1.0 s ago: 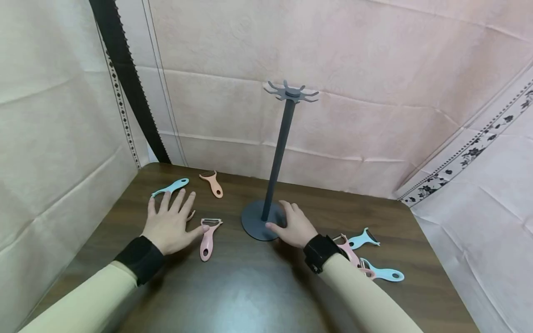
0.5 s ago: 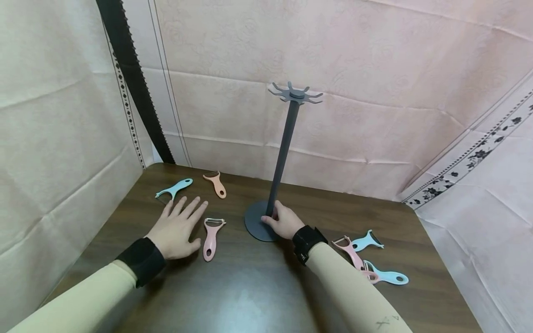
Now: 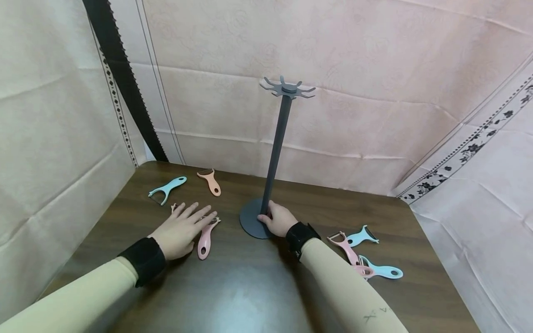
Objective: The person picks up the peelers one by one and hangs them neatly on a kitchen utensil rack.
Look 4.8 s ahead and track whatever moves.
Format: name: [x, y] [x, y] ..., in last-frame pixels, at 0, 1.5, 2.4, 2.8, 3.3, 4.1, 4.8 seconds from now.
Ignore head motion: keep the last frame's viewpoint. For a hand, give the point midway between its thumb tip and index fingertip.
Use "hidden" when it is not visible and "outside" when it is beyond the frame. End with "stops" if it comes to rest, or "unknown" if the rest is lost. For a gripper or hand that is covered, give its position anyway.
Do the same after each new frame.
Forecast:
pink peeler: [206, 237] [213, 240] [218, 216] [221, 193] [234, 151] [261, 118] [267, 119]
left hand: [203, 227] [207, 230] [210, 215] [215, 201] [234, 161] [261, 133] [267, 133]

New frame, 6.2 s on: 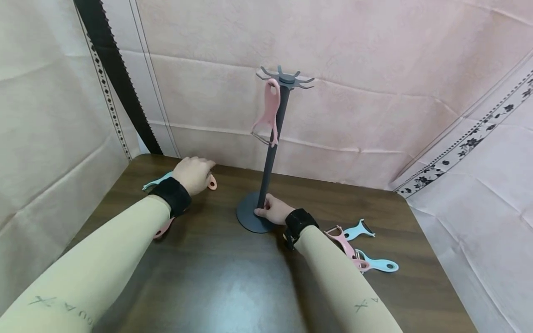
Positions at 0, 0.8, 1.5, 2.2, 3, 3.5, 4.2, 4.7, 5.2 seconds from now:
orange peeler: [212, 181] [216, 180] [213, 181] [208, 186] [204, 186] [211, 170] [245, 124] [257, 90] [267, 74]
left hand: [211, 170] [208, 175] [203, 180] [198, 183] [193, 188] [209, 174] [242, 132] [256, 102] [265, 91]

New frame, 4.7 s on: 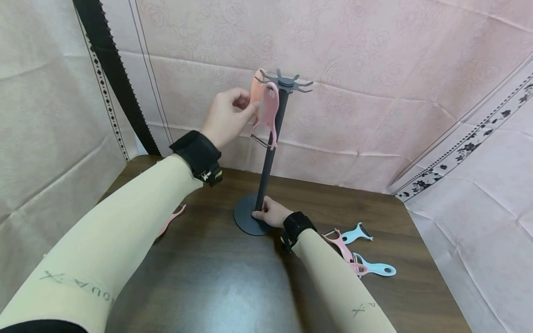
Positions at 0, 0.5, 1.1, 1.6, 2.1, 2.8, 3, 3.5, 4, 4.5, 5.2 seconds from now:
orange peeler: [256, 93] [266, 77] [267, 74] [273, 73] [277, 74] [261, 107] [259, 109] stops
left hand: [255, 104] [264, 94] [265, 93] [266, 96] [263, 105] [258, 110] [247, 117] [208, 143] [165, 173] [154, 181] [158, 183]

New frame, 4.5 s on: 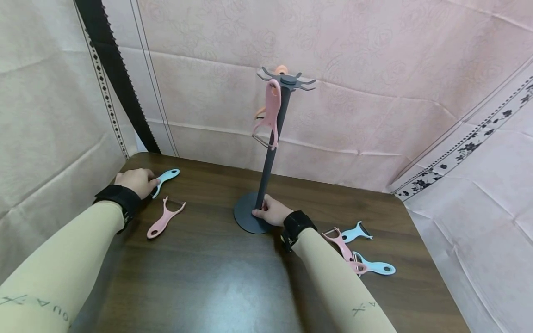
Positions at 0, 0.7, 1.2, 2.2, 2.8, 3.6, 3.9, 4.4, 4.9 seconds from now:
light blue peeler: [162, 179] [163, 179] [163, 180] [173, 173] [193, 149] [210, 131] [215, 121] [223, 111] [235, 97]
left hand: [154, 179] [157, 181] [159, 184] [168, 175] [188, 152] [206, 136] [210, 129] [218, 120] [230, 108]

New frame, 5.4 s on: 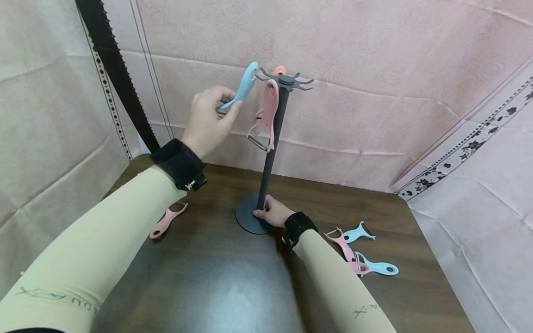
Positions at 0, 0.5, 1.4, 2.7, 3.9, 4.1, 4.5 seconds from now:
light blue peeler: [242, 91] [249, 90] [259, 101] stops
left hand: [236, 102] [243, 101] [244, 118] [177, 208] [162, 215] stops

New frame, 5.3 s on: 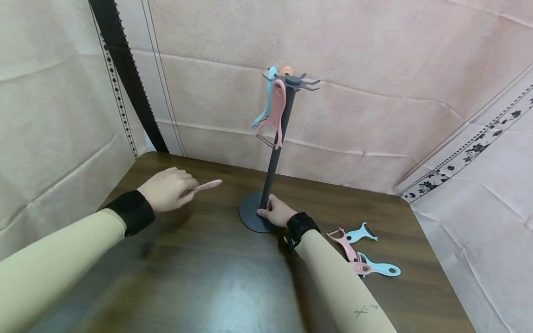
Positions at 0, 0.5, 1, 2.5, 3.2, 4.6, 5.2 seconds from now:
pink peeler: [202, 187] [205, 165] [206, 125] [250, 95] [253, 95] [256, 100] [266, 106]
left hand: [192, 191] [197, 171] [202, 134] [243, 108] [246, 106] [244, 118] [233, 144]

